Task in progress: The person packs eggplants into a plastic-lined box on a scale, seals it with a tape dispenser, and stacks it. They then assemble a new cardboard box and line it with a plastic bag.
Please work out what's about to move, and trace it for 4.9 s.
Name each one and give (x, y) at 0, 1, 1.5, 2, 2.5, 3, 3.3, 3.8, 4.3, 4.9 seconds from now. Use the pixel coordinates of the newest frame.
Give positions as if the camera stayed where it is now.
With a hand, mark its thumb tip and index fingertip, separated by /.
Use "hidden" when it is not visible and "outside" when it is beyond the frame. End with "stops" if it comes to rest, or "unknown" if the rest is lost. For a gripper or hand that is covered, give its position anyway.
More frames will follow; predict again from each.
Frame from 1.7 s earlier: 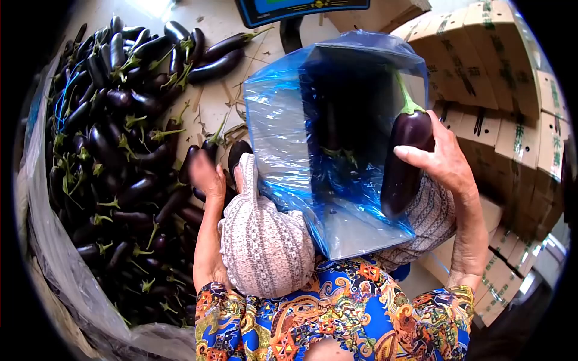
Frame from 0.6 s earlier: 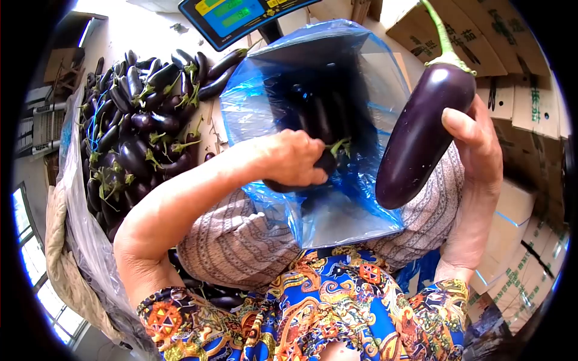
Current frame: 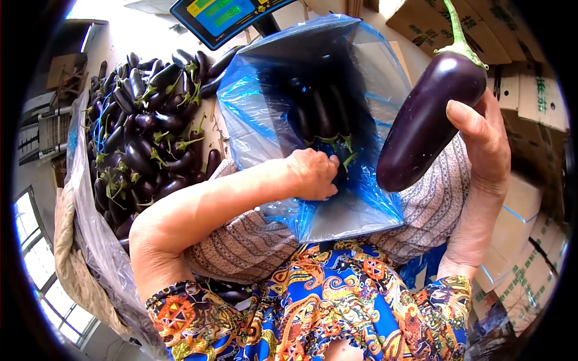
large purple eggplant: (431, 117) (428, 116) (421, 113) (421, 113) (424, 108) (422, 107) (417, 105) (407, 112) (346, 149) (309, 156)
dark purple eggplant: (323, 176) (335, 169) (332, 172) (326, 177) (316, 184) (328, 183) (326, 179) (324, 172) (313, 176) hidden
left hand: (334, 189)/(326, 161) (350, 172)/(340, 150) (342, 186)/(333, 151) (288, 194)/(292, 185) (327, 185)/(322, 156) (341, 180)/(337, 149) (331, 179)/(345, 152) (318, 167)/(325, 153) (266, 143)/(270, 137) (181, 169)/(184, 161)
right hand: (456, 105)/(435, 70) (445, 116)/(429, 72) (439, 115)/(427, 72) (429, 118)/(421, 70) (434, 110)/(425, 66) (428, 115)/(426, 69) (420, 114)/(419, 65) (404, 119)/(408, 67) (332, 140)/(359, 101) (295, 149)/(304, 112)

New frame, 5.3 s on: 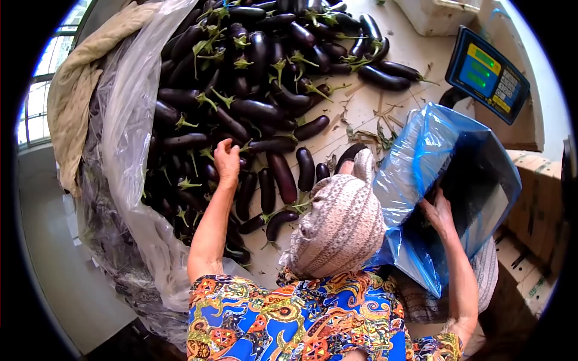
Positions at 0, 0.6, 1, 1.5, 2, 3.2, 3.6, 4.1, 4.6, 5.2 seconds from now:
plump purple eggplant: (257, 111) (266, 113) (301, 105) (491, 222) (433, 217) (446, 221) (439, 224) (429, 229) (429, 228) (439, 227)
long-stemmed dark eggplant: (271, 144) (271, 144) (271, 144) hidden hidden (279, 156) (370, 136) (452, 227) (427, 213) (427, 215)
left hand: (235, 146)/(229, 139) (259, 117)/(267, 101) (307, 135)/(290, 89) (439, 262)/(481, 214) (369, 154)/(370, 141) (270, 148)/(264, 149) (368, 135)/(352, 63) (463, 228)/(462, 202) (438, 214)/(437, 190) (428, 210)/(437, 185)
right hand: (419, 199)/(434, 186) (439, 218)/(444, 205) (449, 213)/(446, 195) (530, 205)/(516, 181) (443, 192)/(454, 192) (443, 210)/(465, 193) (435, 213)/(443, 197) (426, 192)/(431, 192) (435, 200)/(430, 190) (443, 194)/(446, 184)

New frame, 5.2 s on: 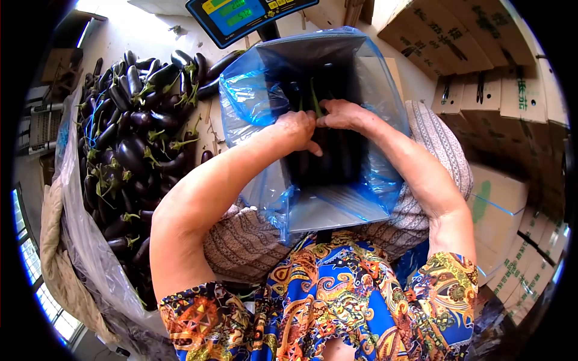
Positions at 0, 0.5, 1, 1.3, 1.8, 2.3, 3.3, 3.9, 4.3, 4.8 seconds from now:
long purple eggplant: hidden hidden hidden (173, 192) (173, 192) (170, 193) (197, 153) (318, 90) (320, 93) (322, 96)
left hand: (318, 149)/(307, 122) (298, 145)/(303, 130) (162, 173)/(162, 163) (220, 236)/(220, 233) (187, 196)/(165, 195) (180, 197)/(162, 201) (173, 196)/(169, 154) (299, 102)/(319, 71) (294, 99)/(306, 74) (304, 96)/(310, 81)
right hand: (317, 124)/(321, 110) (312, 126)/(321, 111) (315, 144)/(313, 113) (344, 128)/(330, 101) (368, 103)/(361, 85) (362, 109)/(355, 93) (374, 94)/(374, 65) (368, 99)/(372, 80) (364, 96)/(370, 80) (365, 96)/(368, 78)

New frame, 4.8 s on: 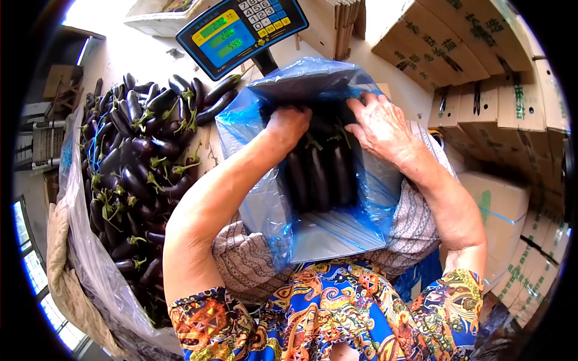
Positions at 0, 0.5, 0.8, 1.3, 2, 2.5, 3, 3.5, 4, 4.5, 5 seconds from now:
dark purple eggplant: (221, 263) (221, 263) (221, 263) (221, 263) (221, 263) (221, 263) (220, 258) (149, 263) (307, 191) (293, 155) (293, 160)
left hand: (296, 124)/(301, 109) (304, 116)/(303, 109) (278, 136)/(284, 114) (208, 249)/(207, 244) (164, 234)/(164, 232) (214, 247)/(210, 245) (227, 256)/(227, 254) (155, 285)/(163, 240) (172, 187)/(185, 169) (231, 254)/(233, 250) (233, 247)/(229, 243)
right hand: (353, 127)/(357, 107) (357, 122)/(360, 103) (358, 111)/(365, 103) (345, 143)/(341, 131) (330, 179)/(324, 165) (332, 199)/(329, 183) (314, 203)/(312, 190) (226, 239)/(172, 221) (311, 197)/(322, 156) (283, 159)/(296, 119) (285, 168)/(293, 127)

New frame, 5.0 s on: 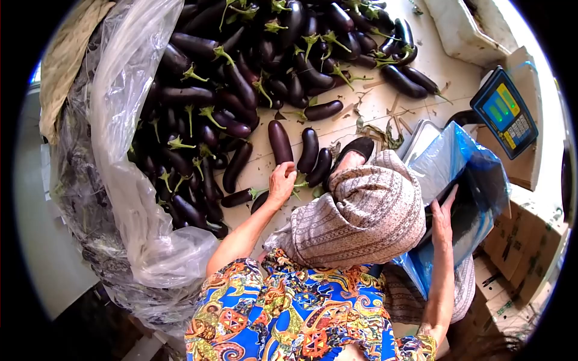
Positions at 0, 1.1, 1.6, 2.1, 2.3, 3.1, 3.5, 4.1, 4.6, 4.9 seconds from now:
slender purple eggplant: (238, 199) (285, 125) (482, 243) (466, 222) (447, 199) stops
curved dark eggplant: (404, 82) (404, 82) (404, 82) (404, 82) (404, 82) (404, 82) (409, 94) (379, 122) stops
glossy purple eggplant: (420, 79) (420, 79) (420, 79) (420, 79) (420, 79) (420, 79) (420, 79) (420, 79) (415, 89) (413, 105)
left hand: (293, 172)/(292, 165) (267, 157)/(251, 122) (435, 289)/(460, 298) (409, 215)/(433, 199) (370, 158)/(382, 143) (410, 94)/(415, 85) (398, 93)/(405, 87) (414, 90)/(422, 72) (410, 81)/(411, 92) (399, 80)/(409, 106)
right hand: (434, 197)/(454, 183) (456, 220)/(455, 208) (493, 252)/(467, 220) (465, 226)/(465, 213) (444, 197)/(458, 194) (461, 229)/(459, 230) (472, 225)/(473, 218) (511, 229)/(507, 230) (483, 226)/(487, 220) (479, 222)/(487, 212)

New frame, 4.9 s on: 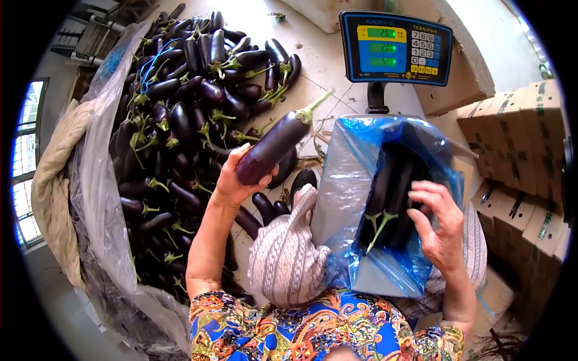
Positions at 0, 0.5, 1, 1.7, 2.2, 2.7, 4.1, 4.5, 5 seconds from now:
glossy purple eggplant: (273, 149) (400, 211) (407, 215) (428, 193) (424, 191) (424, 191) (424, 191) hidden hidden
blue plastic liner bag: (390, 203) (390, 203) (390, 203) (412, 214) (394, 200) (391, 202) (394, 204) (388, 224) (389, 222)
left hand: (243, 142)/(274, 150) (394, 228)/(389, 197) (422, 222)/(401, 194) (420, 198)/(431, 169) (388, 278)/(407, 258) (381, 269)/(405, 250) (357, 100)/(360, 96) (355, 264)/(361, 260) (330, 227)/(331, 213)
right hand: (413, 212)/(415, 197) (390, 266)/(416, 225) (455, 182)/(471, 168) (481, 172)/(481, 165) (485, 213)/(489, 205) (452, 224)/(455, 211) (434, 173)/(446, 151) (425, 226)/(421, 223) (437, 241)/(445, 228)

